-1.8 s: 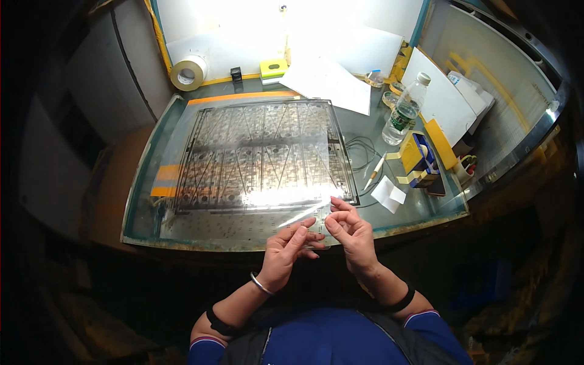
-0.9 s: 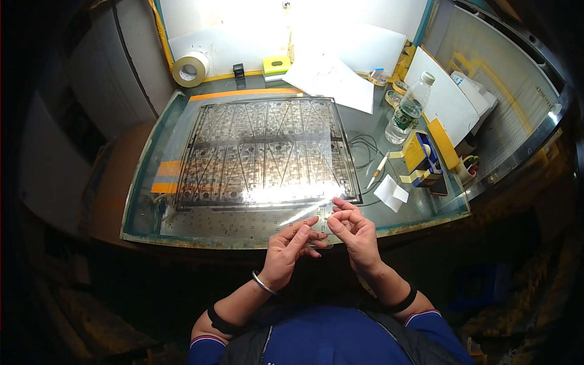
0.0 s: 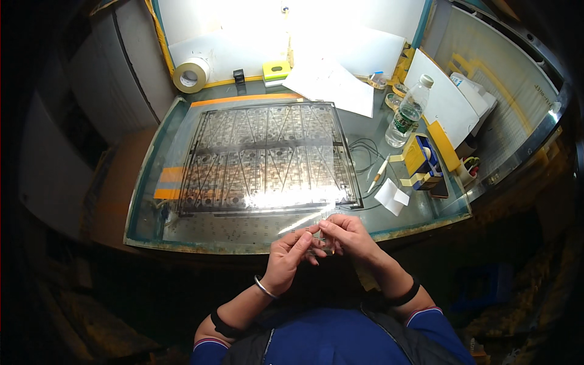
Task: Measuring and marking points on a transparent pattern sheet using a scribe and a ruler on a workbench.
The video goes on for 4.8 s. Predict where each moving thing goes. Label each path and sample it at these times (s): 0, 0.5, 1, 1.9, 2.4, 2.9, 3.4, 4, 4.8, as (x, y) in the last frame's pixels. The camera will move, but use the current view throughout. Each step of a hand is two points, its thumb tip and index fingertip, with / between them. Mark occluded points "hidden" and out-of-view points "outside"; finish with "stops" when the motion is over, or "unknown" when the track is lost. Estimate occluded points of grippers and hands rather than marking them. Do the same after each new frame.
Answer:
transparent printed pattern sheet: (255, 170) (253, 171) (240, 170) (235, 165) (267, 171) stops
left hand: (306, 234)/(319, 228) (305, 236)/(320, 233) (260, 234)/(278, 238) (150, 251)/(152, 239) (187, 224)/(181, 214) (299, 239)/(301, 231) (298, 237)/(301, 231) (298, 238)/(300, 235) (302, 234)/(304, 227)
right hand: (321, 221)/(320, 236) (330, 207)/(328, 235) (320, 215)/(311, 230) (349, 195)/(346, 192) (335, 214)/(333, 206) (333, 217)/(334, 207) (329, 225)/(327, 211) stops

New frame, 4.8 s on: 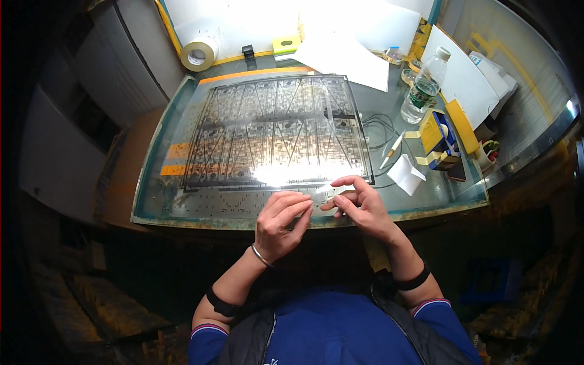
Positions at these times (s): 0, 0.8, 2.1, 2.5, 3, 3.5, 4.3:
left hand: (309, 210)/(310, 203) (327, 214)/(333, 210) (328, 212)/(333, 212) (330, 211)/(329, 210) stops

